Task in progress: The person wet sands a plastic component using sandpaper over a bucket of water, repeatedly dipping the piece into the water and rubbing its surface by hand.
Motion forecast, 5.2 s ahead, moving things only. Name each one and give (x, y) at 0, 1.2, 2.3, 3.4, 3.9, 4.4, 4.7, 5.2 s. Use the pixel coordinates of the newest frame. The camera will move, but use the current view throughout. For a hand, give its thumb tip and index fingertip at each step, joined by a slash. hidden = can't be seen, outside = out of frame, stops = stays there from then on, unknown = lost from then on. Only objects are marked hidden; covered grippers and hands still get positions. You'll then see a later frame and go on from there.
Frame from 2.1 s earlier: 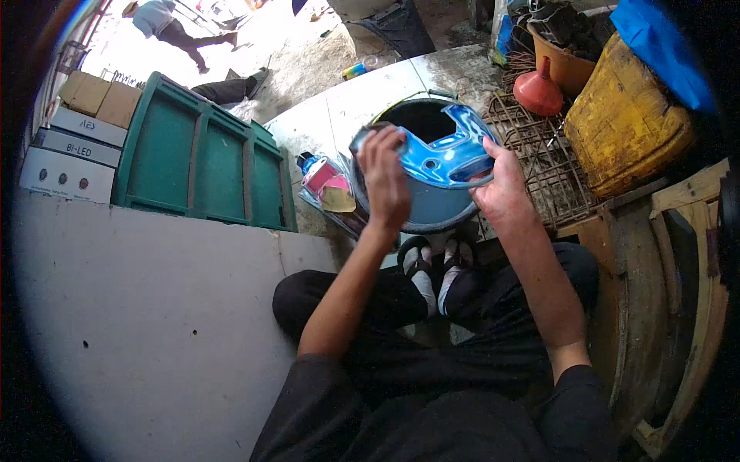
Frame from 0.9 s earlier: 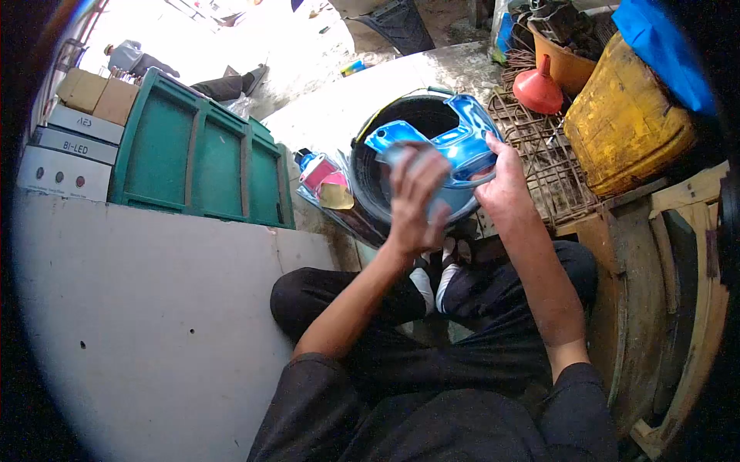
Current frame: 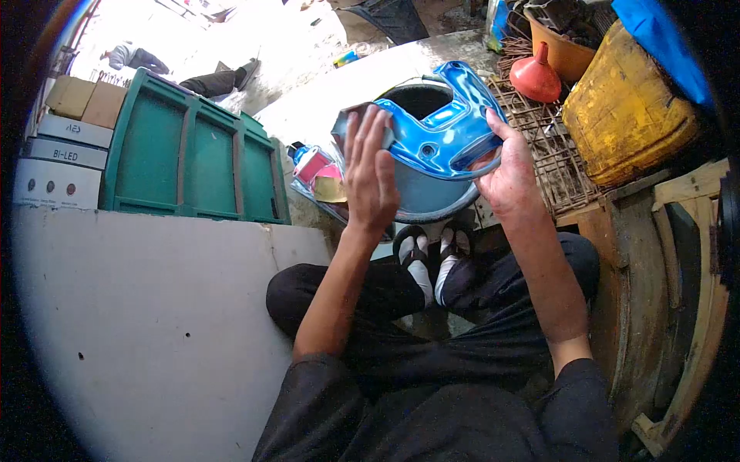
blue U-shaped plastic component: (443, 139) (442, 139) (441, 146) (447, 147) (443, 120) (478, 144) (463, 145) (458, 141)
folded gray sandpaper: (353, 125) (358, 121) (369, 128) (367, 139) (417, 144) (418, 146) (391, 136) (414, 157)
left hand: (379, 150)/(377, 113) (421, 166)/(410, 127) (390, 142)/(391, 122) (405, 151)/(400, 126) (450, 195)/(463, 154) (420, 169)/(452, 151) (404, 160)/(426, 129) (448, 201)/(450, 150)
right hand: (489, 107)/(472, 104) (486, 112)/(468, 111) (481, 117)/(467, 118) (482, 117)/(466, 117) (478, 114)/(457, 114) (509, 84)/(473, 91) (518, 82)/(496, 86) (522, 92)/(503, 93)

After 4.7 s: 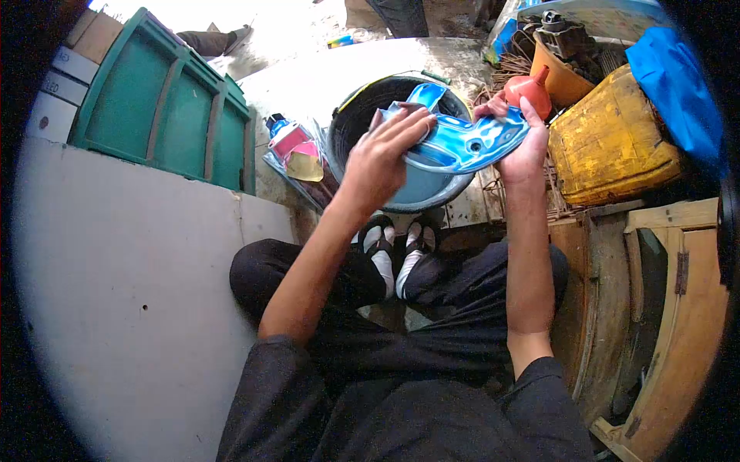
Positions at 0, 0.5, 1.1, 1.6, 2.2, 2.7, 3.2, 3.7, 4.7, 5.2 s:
blue U-shaped plastic component: (460, 142) (461, 136) (456, 132) (448, 142) (454, 139) (448, 131) (456, 136) (443, 129) (452, 153) (424, 132)
folded gray sandpaper: (395, 119) (416, 144) (427, 150) (390, 132) (395, 136) (431, 161) (388, 122) (426, 155) (407, 135) (431, 152)
left hand: (402, 145)/(432, 119) (440, 192)/(455, 143) (444, 201)/(469, 158) (426, 174)/(424, 123) (422, 176)/(430, 126) (443, 209)/(468, 165) (422, 165)/(435, 118) (453, 207)/(472, 165) (459, 183)/(436, 130) (468, 201)/(452, 147)
right hand: (525, 96)/(505, 95) (532, 105)/(514, 102) (522, 113)/(510, 109) (521, 114)/(506, 109) (529, 113)/(513, 108) (524, 112)/(508, 108) (532, 111)/(517, 106) (514, 109)/(500, 108) (499, 111)/(483, 111) (497, 111)/(482, 110)

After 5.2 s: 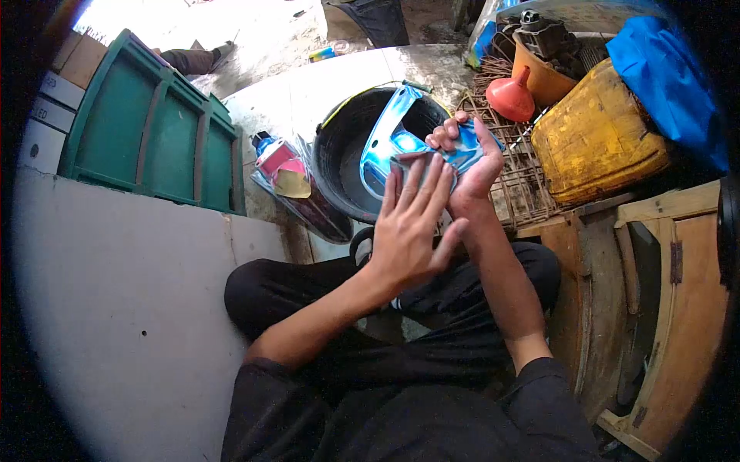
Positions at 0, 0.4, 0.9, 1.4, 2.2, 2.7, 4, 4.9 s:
blue U-shaped plastic component: (407, 144) (427, 157) (411, 143) (431, 156) (434, 163) (432, 155) (426, 128) (421, 135)
folded gray sandpaper: (414, 165) (380, 149) (412, 162) (379, 149) (398, 138) (388, 148) (385, 123) (427, 159)
left hand: (454, 211)/(435, 158) (439, 189)/(413, 144) (460, 215)/(431, 156) (431, 176)/(404, 141) (426, 170)/(415, 139) (423, 180)/(420, 147) (396, 174)/(413, 126) (428, 209)/(446, 159)
right hand: (478, 118)/(463, 119) (483, 118)/(467, 119) (487, 116)/(472, 117) (488, 117)/(472, 118) (477, 119)/(461, 119) (489, 116)/(474, 117) (455, 110)/(450, 88) (491, 112)/(469, 109)

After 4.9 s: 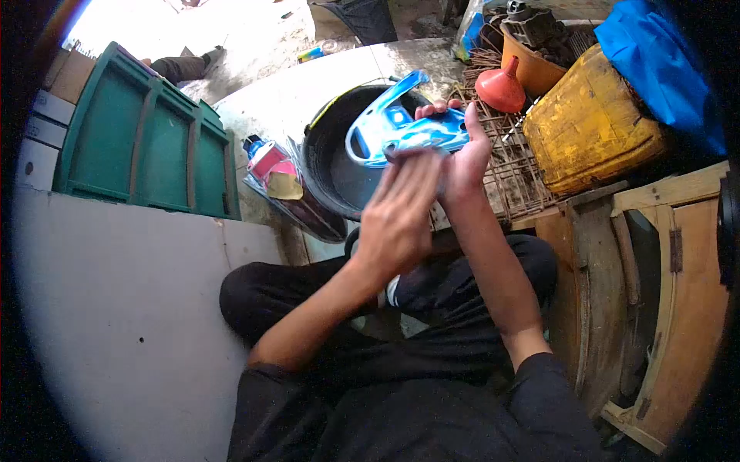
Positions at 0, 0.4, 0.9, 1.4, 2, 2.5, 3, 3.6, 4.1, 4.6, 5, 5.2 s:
blue U-shaped plastic component: (405, 131) (414, 128) (425, 138) (404, 123) (416, 129) (406, 130) (415, 124) (380, 122) (376, 113) (410, 129) (419, 136) (418, 141)
folded gray sandpaper: (410, 155) (377, 139) (370, 134) (396, 146) (366, 137) (365, 139) (396, 142) hidden hidden (405, 157) (382, 133) (385, 146)
left hand: (415, 205)/(430, 154) (402, 187)/(409, 137) (397, 188)/(401, 139) (398, 190)/(408, 142) (379, 179)/(391, 130) (379, 171)/(380, 129) (436, 200)/(410, 136) (421, 189)/(414, 137) (412, 174)/(396, 126) (431, 196)/(426, 146) (414, 169)/(396, 125) (410, 177)/(385, 131)
right hand: (476, 104)/(453, 101) (483, 108)/(463, 109) (476, 114)/(465, 121) (480, 105)/(461, 101) (492, 98)/(460, 92) (439, 100)/(405, 88) (449, 95)/(381, 105) (405, 119)/(363, 129) (403, 120)/(362, 125) (448, 102)/(397, 99) (445, 101)/(404, 89) (414, 115)/(396, 92)

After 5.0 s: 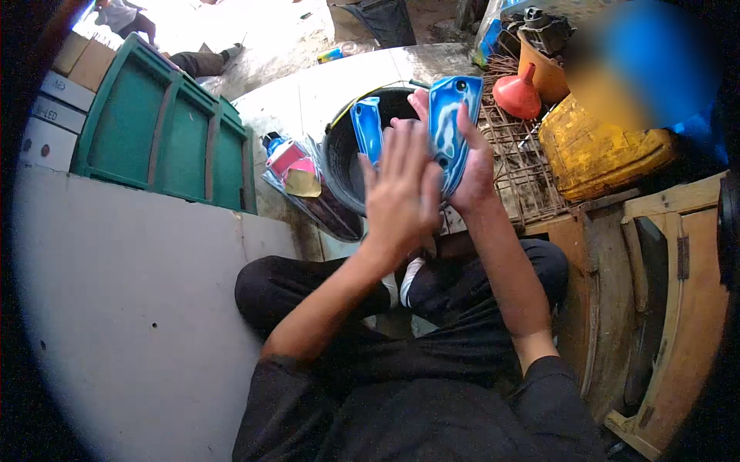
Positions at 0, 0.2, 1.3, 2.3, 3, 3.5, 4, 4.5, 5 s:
blue U-shaped plastic component: (439, 139) (439, 143) (435, 142) (432, 139) (440, 140) (439, 141) (420, 144) (417, 141) (414, 138)
folded gray sandpaper: (405, 134) (408, 146) hidden hidden (381, 121) (370, 130) (358, 117) (314, 110) (333, 113)
left hand: (435, 170)/(419, 127) (431, 177)/(408, 132) (420, 162)/(391, 123) (424, 163)/(402, 124) (388, 140)/(388, 118) (413, 159)/(411, 129) (356, 122)/(363, 123) (314, 115)/(322, 120) (333, 120)/(336, 128)
right hand: (466, 105)/(427, 92) (436, 117)/(419, 95) (505, 104)/(443, 83) (499, 109)/(444, 88) (506, 104)/(453, 85) (495, 104)/(451, 89) (443, 103)/(428, 97) (371, 183)/(379, 153) (371, 187)/(377, 160)

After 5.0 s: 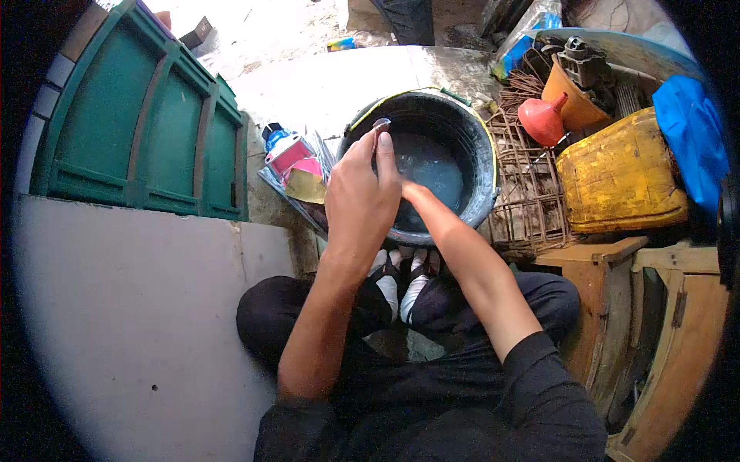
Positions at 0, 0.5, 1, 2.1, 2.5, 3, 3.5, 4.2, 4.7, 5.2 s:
blue U-shaped plastic component: (446, 156) (439, 150) (448, 125) (452, 154) (458, 143) (458, 123) (474, 146) (466, 161) (471, 160) (475, 171)
folded gray sandpaper: (382, 124) (390, 127) hidden (424, 135) (432, 109) (416, 104) (426, 118) (445, 125) (473, 145) (456, 132)
left hand: (384, 135)/(379, 141) (393, 140)/(389, 133) (417, 161)/(419, 174) (417, 140)/(419, 130) (426, 126)/(427, 110) (415, 119)/(413, 101) (450, 146)/(446, 111) (457, 150)/(454, 122) (482, 181)/(480, 160) (473, 172)/(474, 141)
right hand: (376, 194)/(384, 165) (453, 107)/(439, 112) (509, 99)/(480, 83) (465, 166)/(465, 139) (461, 160)/(454, 151) (471, 142)/(462, 135) (470, 151)/(459, 141) (469, 149)/(455, 148) (487, 147)/(471, 146) (482, 154)/(465, 150)

